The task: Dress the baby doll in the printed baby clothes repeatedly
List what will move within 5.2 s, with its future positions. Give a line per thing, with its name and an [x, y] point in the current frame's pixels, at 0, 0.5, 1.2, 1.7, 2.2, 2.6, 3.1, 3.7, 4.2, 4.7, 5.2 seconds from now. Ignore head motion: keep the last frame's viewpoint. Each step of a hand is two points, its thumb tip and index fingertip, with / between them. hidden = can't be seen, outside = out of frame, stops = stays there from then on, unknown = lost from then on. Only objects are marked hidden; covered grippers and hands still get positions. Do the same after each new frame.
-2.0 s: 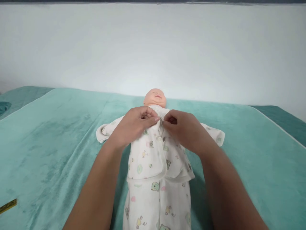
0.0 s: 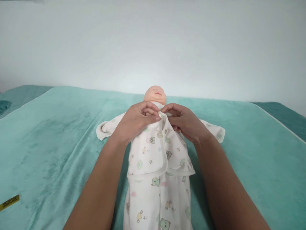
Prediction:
left hand: [162, 118]/[161, 112] [162, 117]/[162, 117] [161, 114]/[159, 117] [159, 114]/[155, 121] [161, 132]/[161, 136] [159, 137]/[156, 140] [163, 135]/[160, 136] [165, 134]/[162, 137] [165, 137]/[162, 135] stops
right hand: [165, 121]/[163, 115] [163, 120]/[165, 114] [164, 120]/[161, 114] [162, 117]/[162, 115] [165, 122]/[178, 136] [164, 132]/[172, 140] [166, 131]/[174, 140] [164, 127]/[170, 137] stops

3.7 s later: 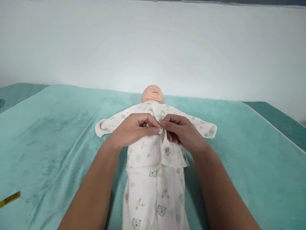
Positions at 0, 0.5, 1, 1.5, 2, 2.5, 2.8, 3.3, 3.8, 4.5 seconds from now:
white baby shirt with pastel animal print: [157, 136] [159, 136] [159, 136] [158, 136] [159, 136] [158, 136] [158, 136] [159, 136] [158, 136] [159, 143]
left hand: [161, 129]/[159, 131] [161, 131]/[159, 130] [162, 132]/[158, 129] [161, 132]/[159, 130] [160, 131]/[157, 129] [157, 133]/[164, 130] [157, 132]/[160, 133] [159, 129]/[158, 130] [159, 130]/[159, 131] [155, 136]/[154, 135]
right hand: [161, 122]/[166, 131] [161, 123]/[165, 131] [161, 124]/[165, 132] [162, 123]/[165, 131] [163, 130]/[164, 131] [161, 140]/[163, 132] [161, 139]/[164, 131] [161, 137]/[164, 133] [162, 125]/[165, 134] [164, 129]/[167, 138]

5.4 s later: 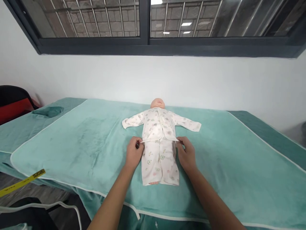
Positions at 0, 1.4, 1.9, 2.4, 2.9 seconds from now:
left hand: [141, 144]/[142, 144] [123, 121]/[123, 116] [121, 127]/[122, 120] [139, 160]/[140, 154] [156, 183]/[162, 181]
right hand: [178, 143]/[174, 142] [197, 122]/[197, 119] [197, 127]/[196, 122] [181, 169]/[178, 160] [178, 188]/[176, 186]

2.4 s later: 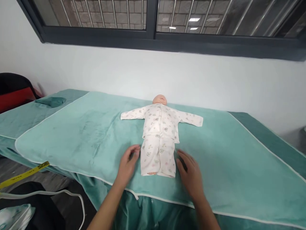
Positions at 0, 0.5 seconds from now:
left hand: [138, 153]/[139, 147] [154, 174]/[159, 173]
right hand: [178, 163]/[176, 154] [174, 179]/[172, 177]

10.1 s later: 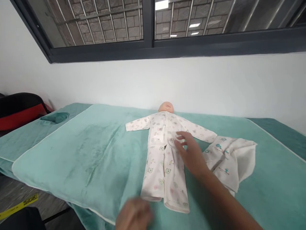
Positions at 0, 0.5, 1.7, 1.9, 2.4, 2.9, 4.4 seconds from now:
right hand: [177, 141]/[176, 135] [169, 114]/[167, 116] [174, 114]/[174, 116] [170, 117]/[173, 119] [168, 120]/[168, 122] [173, 119]/[175, 122] [172, 127]/[175, 128]

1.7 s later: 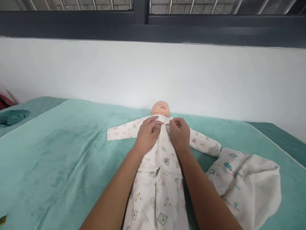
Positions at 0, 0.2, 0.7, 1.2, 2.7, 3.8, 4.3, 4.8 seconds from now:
white baby shirt with pastel animal print: [161, 144] [161, 145] [161, 144] [161, 144] [162, 143] [171, 141] [173, 141] [170, 139]
white baby garment with teal print: [246, 185] [246, 185] [246, 185] [246, 185] [246, 185] hidden hidden [256, 183]
left hand: [159, 126]/[165, 125] [157, 128]/[164, 126] [154, 128]/[164, 126] [159, 135]/[164, 136] [162, 143]/[164, 143] [137, 123]/[137, 119] [134, 123]/[136, 121] [135, 122]/[136, 122]
right hand: [172, 121]/[172, 123] [167, 126]/[170, 127] [163, 129]/[164, 132] [170, 128]/[173, 133] [169, 141]/[173, 143] unknown

